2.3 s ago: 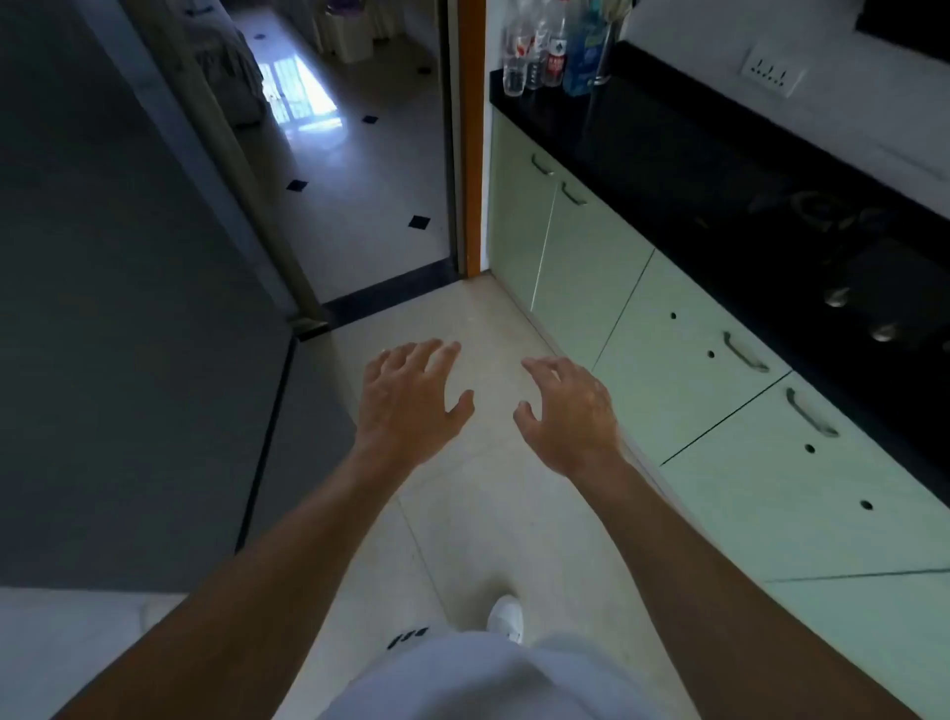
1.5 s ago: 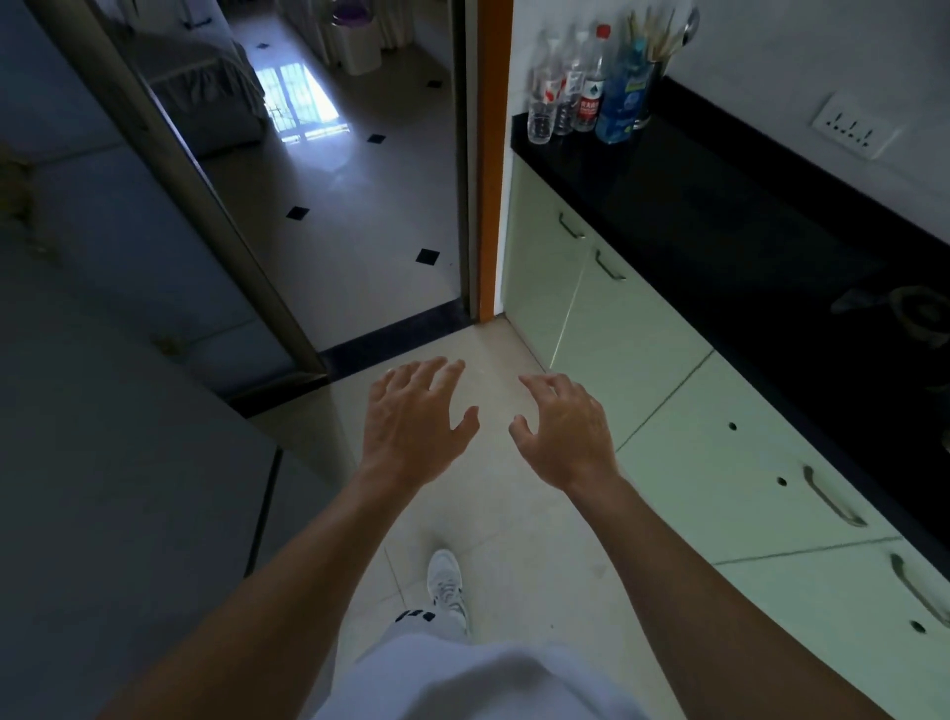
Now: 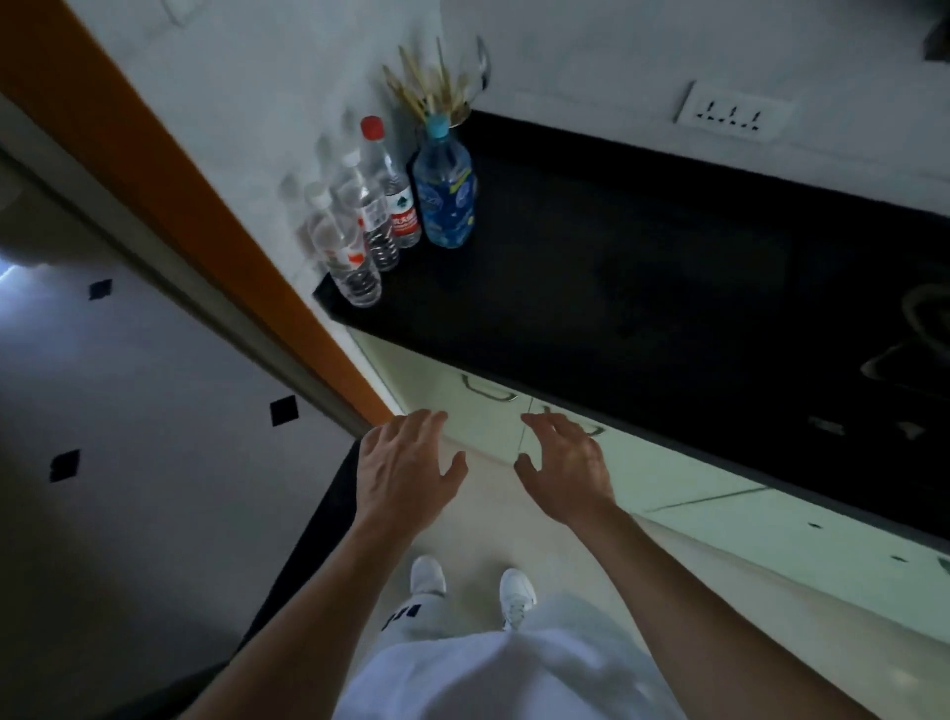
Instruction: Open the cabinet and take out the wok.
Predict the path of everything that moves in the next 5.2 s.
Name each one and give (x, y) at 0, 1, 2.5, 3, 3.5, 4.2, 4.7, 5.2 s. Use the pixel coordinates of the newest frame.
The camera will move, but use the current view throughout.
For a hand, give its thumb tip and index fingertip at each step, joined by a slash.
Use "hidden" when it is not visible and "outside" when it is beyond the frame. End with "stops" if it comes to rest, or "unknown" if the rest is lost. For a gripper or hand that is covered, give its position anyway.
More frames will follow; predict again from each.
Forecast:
pale green cabinet door: (453, 398) (451, 400) (377, 424) (370, 419) (343, 425) (344, 417) stops
pale green cabinet door: (635, 468) (628, 468) (650, 547) (662, 551) (688, 570) (733, 604) stops
left hand: (462, 454)/(441, 418) (476, 428)/(489, 388) (365, 511)/(340, 462) (379, 540)/(399, 489) (337, 537)/(345, 491) (402, 506)/(411, 467) (439, 441)/(443, 400) (442, 385)/(447, 340)
right hand: (521, 456)/(527, 416) (532, 456)/(560, 426) (565, 615)/(616, 616) (559, 628)/(587, 584) (574, 653)/(613, 607) (587, 636)/(630, 602) (488, 482)/(507, 453) (458, 426)/(477, 397)

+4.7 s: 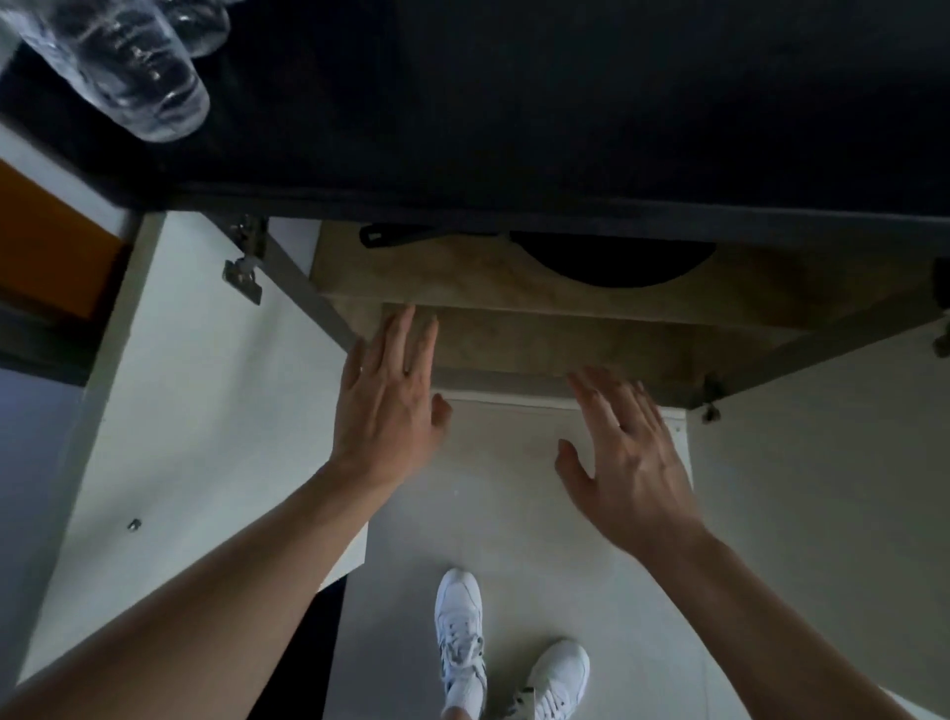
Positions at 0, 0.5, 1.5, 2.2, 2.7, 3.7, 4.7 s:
black wok: (609, 257) (609, 257) (573, 247) (567, 267) (574, 295) (835, 620) hidden
left hand: (441, 399)/(424, 321) (407, 306)/(392, 219) (538, 358)/(543, 355) (551, 365)/(554, 394) (543, 436)/(537, 477) outside unknown
right hand: (564, 442)/(577, 379) (465, 363)/(478, 304) (509, 297)/(509, 308) (509, 328)/(522, 345) (505, 392)/(517, 414) outside unknown

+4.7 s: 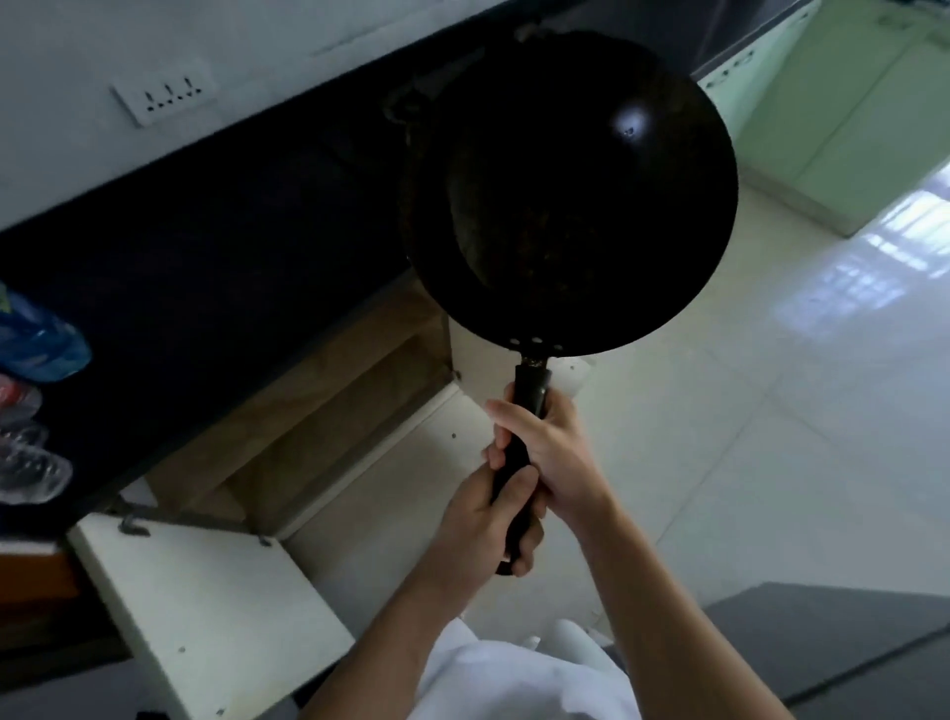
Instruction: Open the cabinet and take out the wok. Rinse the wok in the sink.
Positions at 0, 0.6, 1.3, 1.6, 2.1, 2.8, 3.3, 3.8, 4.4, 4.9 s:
black wok: (572, 196) (790, 129) outside outside outside outside outside outside outside outside
left hand: (531, 470)/(534, 508) (640, 343)/(618, 377) (887, 266)/(875, 277) outside outside outside outside outside outside outside
right hand: (485, 410)/(502, 426) (618, 294)/(632, 301) (856, 219)/(871, 225) (931, 193)/(935, 198) outside outside outside outside outside outside

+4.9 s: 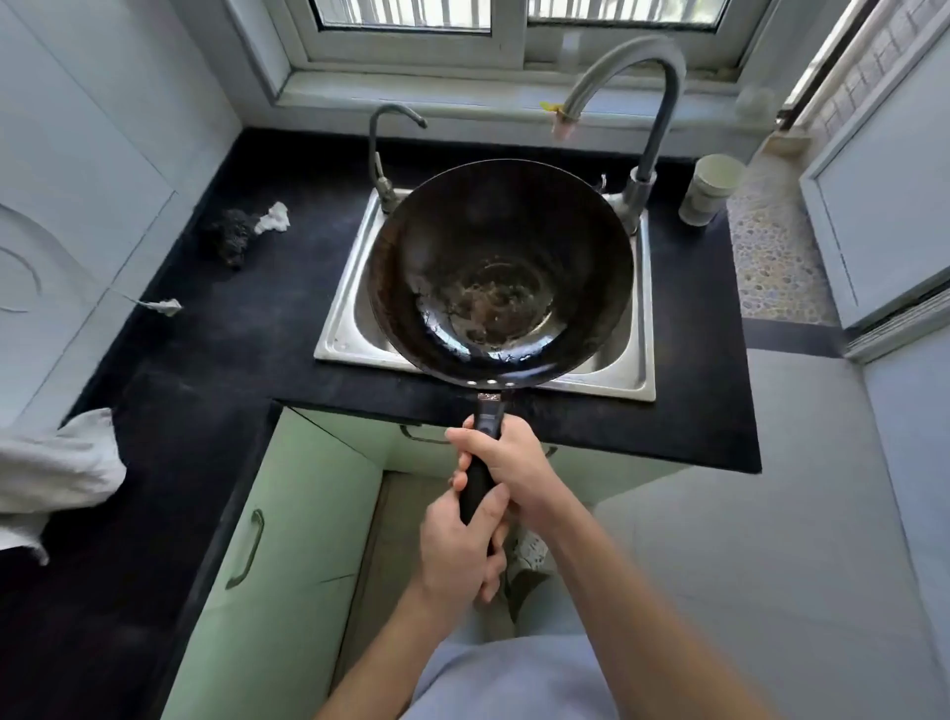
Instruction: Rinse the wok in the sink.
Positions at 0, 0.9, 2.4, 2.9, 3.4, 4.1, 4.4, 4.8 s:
black wok: (500, 275) (490, 255) (484, 264) stops
chrome faucet lever: (604, 186) (604, 186) (604, 186) (593, 199) (589, 200) stops
left hand: (500, 488)/(493, 532) (478, 403)/(472, 426) (461, 399)/(463, 426) (461, 400)/(463, 427) (460, 401)/(462, 429) (461, 401)/(463, 429) (462, 401)/(464, 426) (458, 397)/(464, 420)
right hand: (447, 436)/(466, 439) (443, 366)/(456, 371) (575, 228)/(601, 208) (573, 230)/(594, 188) (569, 232)/(593, 190) (565, 232)/(586, 203) (534, 309)/(534, 313) (444, 363)/(448, 388)

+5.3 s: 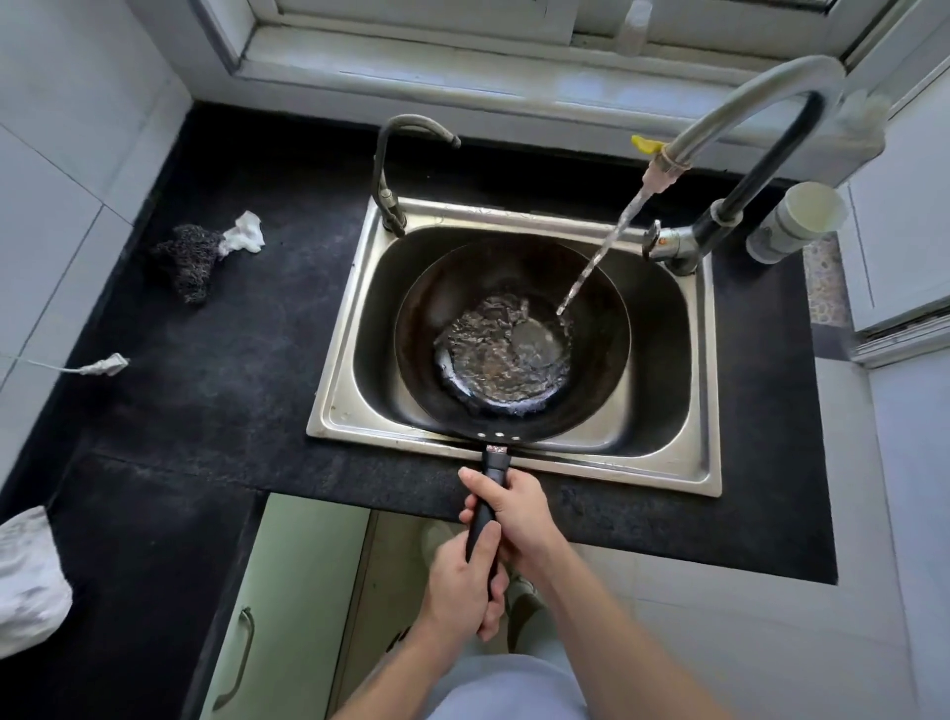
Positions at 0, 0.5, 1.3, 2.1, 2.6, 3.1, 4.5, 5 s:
black wok: (512, 338) (501, 316) (510, 295) (528, 308) (512, 320) (513, 298) (523, 326) (511, 352)
left hand: (493, 527)/(496, 572) (481, 521)/(481, 575) (500, 496)/(505, 548) (510, 510)/(512, 559) (500, 517)/(505, 575) (495, 500)/(499, 547) (500, 516)/(504, 565) (491, 538)/(492, 589)
right hand: (460, 477)/(476, 492) (441, 452)/(456, 467) (459, 442)/(477, 452) (473, 455)/(492, 465) (462, 464)/(480, 478) (455, 445)/(476, 457) (459, 462)/(480, 477) (447, 485)/(472, 502)

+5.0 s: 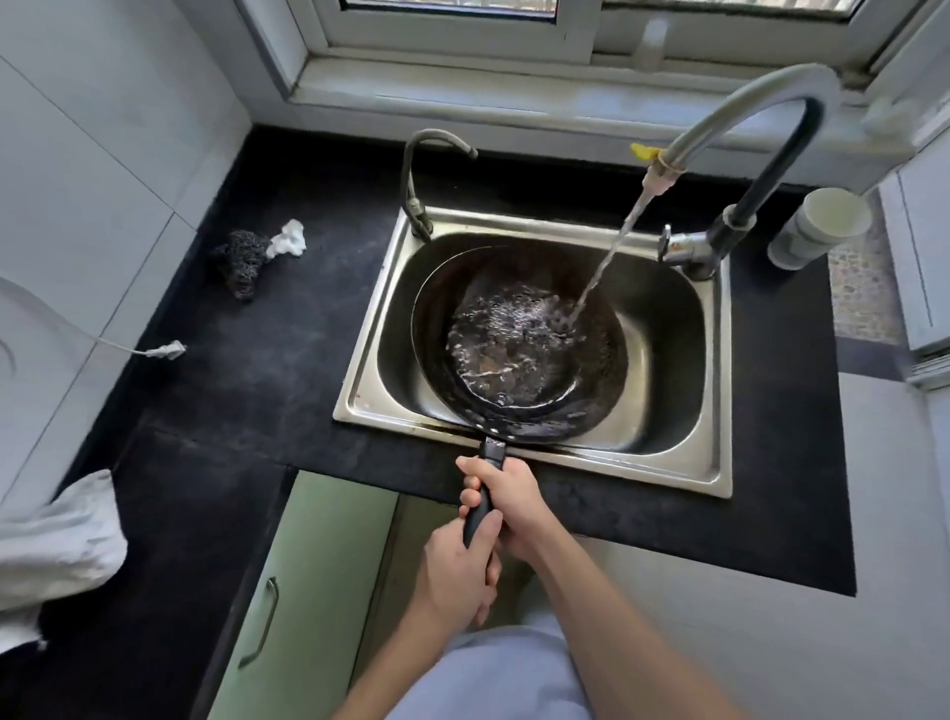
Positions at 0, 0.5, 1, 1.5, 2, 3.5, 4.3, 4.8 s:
black wok: (518, 344) (543, 357) (548, 346) (539, 316) (562, 308) (495, 337) (486, 323) (474, 303)
left hand: (492, 516)/(490, 562) (519, 524)/(525, 575) (522, 531)/(524, 589) (505, 513)/(499, 568) (517, 509)/(513, 562) (474, 522)/(464, 557) (466, 497)/(474, 545) (460, 500)/(475, 536)
right hand: (455, 467)/(477, 483) (482, 481)/(501, 500) (493, 484)/(505, 503) (477, 460)/(487, 470) (491, 453)/(505, 464) (430, 467)/(449, 482) (436, 459)/(449, 473) (431, 466)/(441, 461)

